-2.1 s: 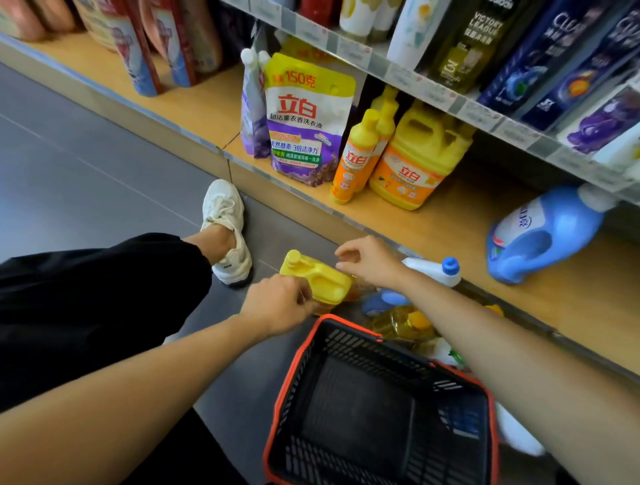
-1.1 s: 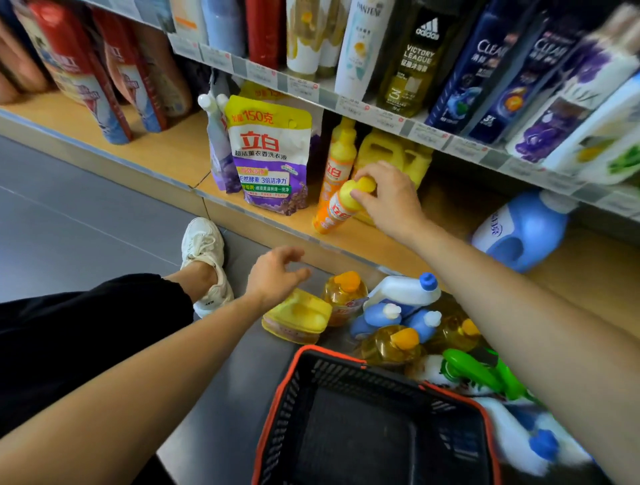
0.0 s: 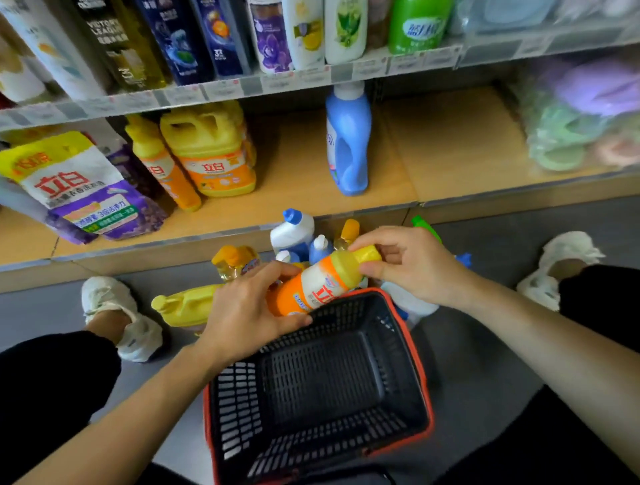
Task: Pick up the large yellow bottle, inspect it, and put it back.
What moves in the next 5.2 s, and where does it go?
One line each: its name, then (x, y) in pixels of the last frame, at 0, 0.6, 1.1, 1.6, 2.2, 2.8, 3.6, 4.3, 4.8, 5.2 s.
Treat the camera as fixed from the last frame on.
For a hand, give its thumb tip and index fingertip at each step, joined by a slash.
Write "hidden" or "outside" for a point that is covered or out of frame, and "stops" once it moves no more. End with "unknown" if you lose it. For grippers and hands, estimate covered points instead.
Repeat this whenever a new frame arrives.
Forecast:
slim yellow-orange dish soap bottle: (316, 285) (309, 305) (314, 271) (320, 231) (325, 249) (275, 216) (341, 257) (332, 269) (317, 227) (226, 245)
left hand: (311, 321)/(298, 274) (311, 337)/(304, 291) (317, 307)/(300, 264) (317, 264)/(297, 223) (337, 269)/(324, 235) (278, 210)/(282, 208) (311, 225)/(320, 204) (304, 262)/(299, 212) (294, 284)/(293, 257) (188, 234)/(175, 224)
right hand: (357, 269)/(347, 253) (346, 281)/(334, 251) (351, 238)/(341, 222) (371, 187)/(364, 180) (368, 183)/(365, 155) (306, 293)/(309, 248) (311, 257)/(314, 211) (314, 229)/(310, 192) (358, 175)/(360, 166) (299, 251)/(295, 241)

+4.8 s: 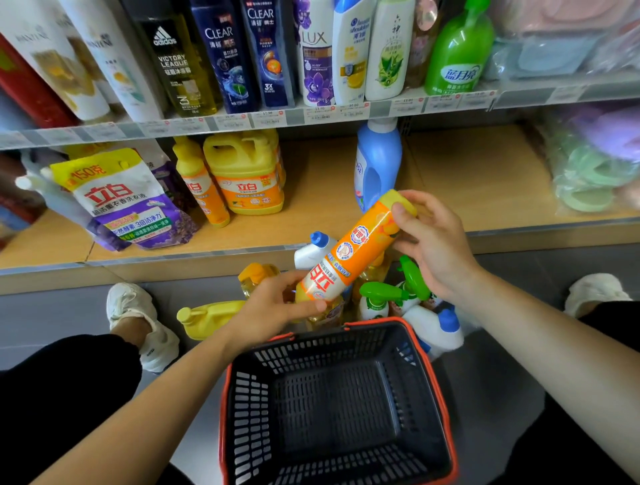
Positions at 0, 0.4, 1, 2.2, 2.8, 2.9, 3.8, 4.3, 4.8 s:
slim yellow-orange dish soap bottle: (350, 253) (262, 263) (181, 268) hidden (220, 289) stops
slim yellow-orange dish soap bottle: (202, 184) (202, 184) (202, 184) (228, 206) (313, 286) (318, 290) (342, 302) (345, 299) (346, 312)
left hand: (324, 307)/(323, 280) (229, 252)/(216, 241) (192, 259)/(180, 244) (232, 237)/(193, 208) (308, 316)/(299, 268) (319, 324)/(311, 278) (355, 330)/(349, 293) (349, 316)/(345, 280) (346, 310)/(357, 290)
right hand: (394, 206)/(395, 197) (327, 274)/(323, 264) (215, 220)/(219, 202) (224, 185)/(227, 170) (353, 269)/(341, 256) (360, 274)/(344, 258) (363, 261)/(355, 241) (370, 247)/(358, 219) (384, 225)/(366, 218)

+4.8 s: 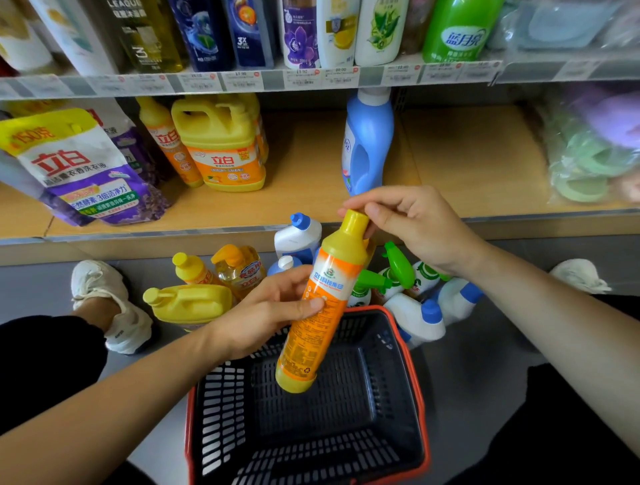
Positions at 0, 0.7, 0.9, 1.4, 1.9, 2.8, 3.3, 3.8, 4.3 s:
slim yellow-orange dish soap bottle: (322, 303) (317, 295) (313, 275) (291, 238) (284, 224) (320, 227) (332, 287) (329, 295) (298, 253)
left hand: (321, 302)/(336, 280) (321, 294)/(332, 270) (317, 282)/(312, 251) (284, 240)/(283, 220) (275, 227)/(276, 218) (277, 230)/(275, 244) (299, 253)/(320, 226) (286, 259)/(295, 251) (277, 310)/(277, 282)
right hand: (367, 209)/(348, 201) (361, 217)/(348, 196) (344, 244)/(340, 215) (305, 303)/(304, 267) (310, 289)/(325, 244) (328, 248)/(338, 201) (313, 265)/(301, 232) (308, 268)/(302, 221) (332, 219)/(336, 194)

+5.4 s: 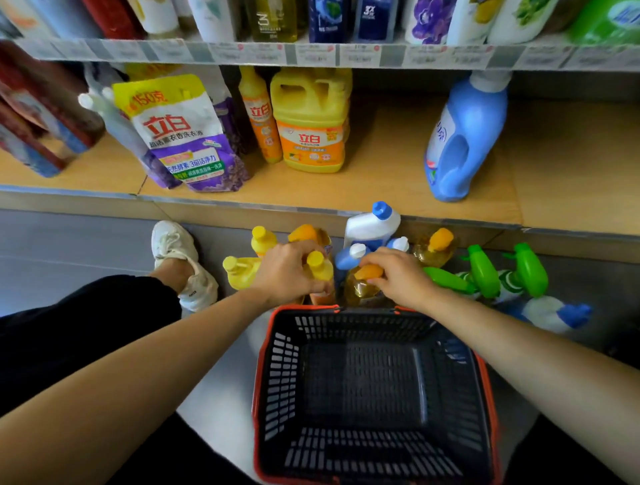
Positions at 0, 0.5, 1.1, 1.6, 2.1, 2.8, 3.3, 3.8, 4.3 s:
slim yellow-orange dish soap bottle: (260, 115) (260, 115) (260, 115) (257, 110) (254, 140) (313, 221) (336, 279) (359, 272) (345, 276)
left hand: (331, 286)/(323, 258) (319, 261)/(313, 251) (273, 244)/(264, 224) (274, 243)/(265, 224) (273, 245)/(267, 226) (308, 190)/(307, 187) (311, 229)/(311, 230) (340, 256)/(310, 211) (326, 232)/(321, 217)
right hand: (367, 283)/(361, 264) (364, 281)/(361, 268) (274, 184)/(279, 161) (256, 142)/(284, 115) (269, 170)/(275, 148) (327, 253)/(348, 218) (362, 333)/(372, 273) (384, 314)/(386, 269) (367, 320)/(369, 280)

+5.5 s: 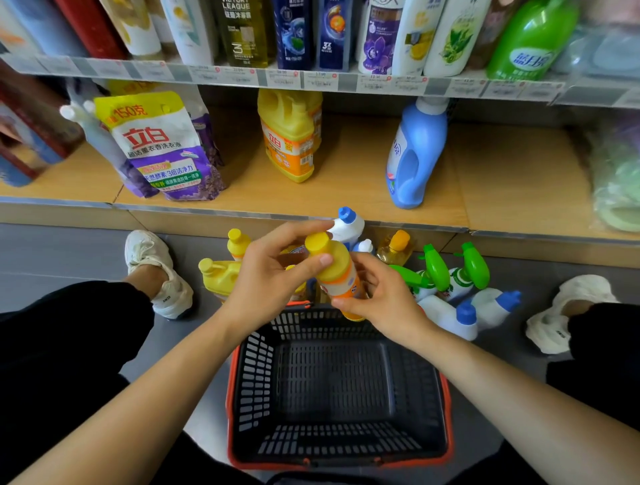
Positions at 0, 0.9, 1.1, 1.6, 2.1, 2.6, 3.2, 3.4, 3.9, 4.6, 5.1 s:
slim yellow-orange dish soap bottle: (338, 276) (328, 284) (329, 287) (331, 272) (332, 269) (354, 256) (365, 233) (346, 261) (355, 279) (355, 277) (364, 256)
left hand: (328, 254)/(330, 220) (293, 233)/(305, 207) (284, 229)/(293, 200) (293, 271)/(300, 249) (296, 261)/(303, 236) (330, 300)/(337, 267) (339, 280)/(323, 249) (329, 276)/(316, 239) (336, 267)/(331, 226) (318, 256)/(319, 219) (346, 317)/(343, 282)
right hand: (332, 300)/(338, 257) (330, 297)/(331, 259) (333, 294)/(326, 265) (338, 298)/(340, 258) (339, 296)/(341, 254) (355, 258)/(357, 238) (378, 234)/(379, 247) (356, 270)/(370, 233) (343, 303)/(343, 253) (342, 286)/(345, 254) (362, 258)/(371, 219)

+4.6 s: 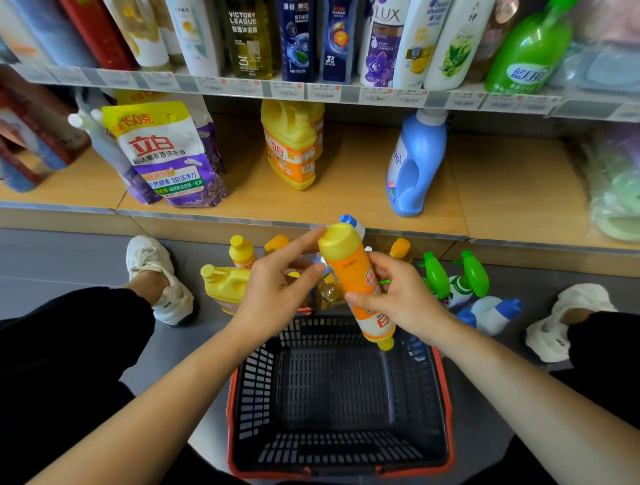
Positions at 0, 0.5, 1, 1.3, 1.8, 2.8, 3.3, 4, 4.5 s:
slim yellow-orange dish soap bottle: (358, 285) (366, 264) (340, 250) (281, 220) (294, 196) (260, 169) (244, 147) (246, 122) (246, 122)
large yellow detergent jug: (291, 145) (291, 145) (291, 145) (291, 145) (291, 145) (287, 141) (305, 158) (319, 166) (357, 185)
left hand: (321, 263)/(322, 227) (348, 324)/(345, 289) (309, 293)/(300, 269) (262, 237)/(243, 215) (296, 199)/(280, 176) (279, 195)/(260, 177) (264, 177)/(237, 163) (307, 151)/(305, 141) (352, 151)/(340, 152)
right hand: (344, 293)/(347, 261) (364, 266)/(373, 227) (361, 252)/(363, 248) (351, 241)/(354, 228) (344, 234)/(345, 223) (283, 154)/(307, 130) (316, 181)/(330, 145) (324, 162)/(327, 143) (373, 161)/(385, 135)

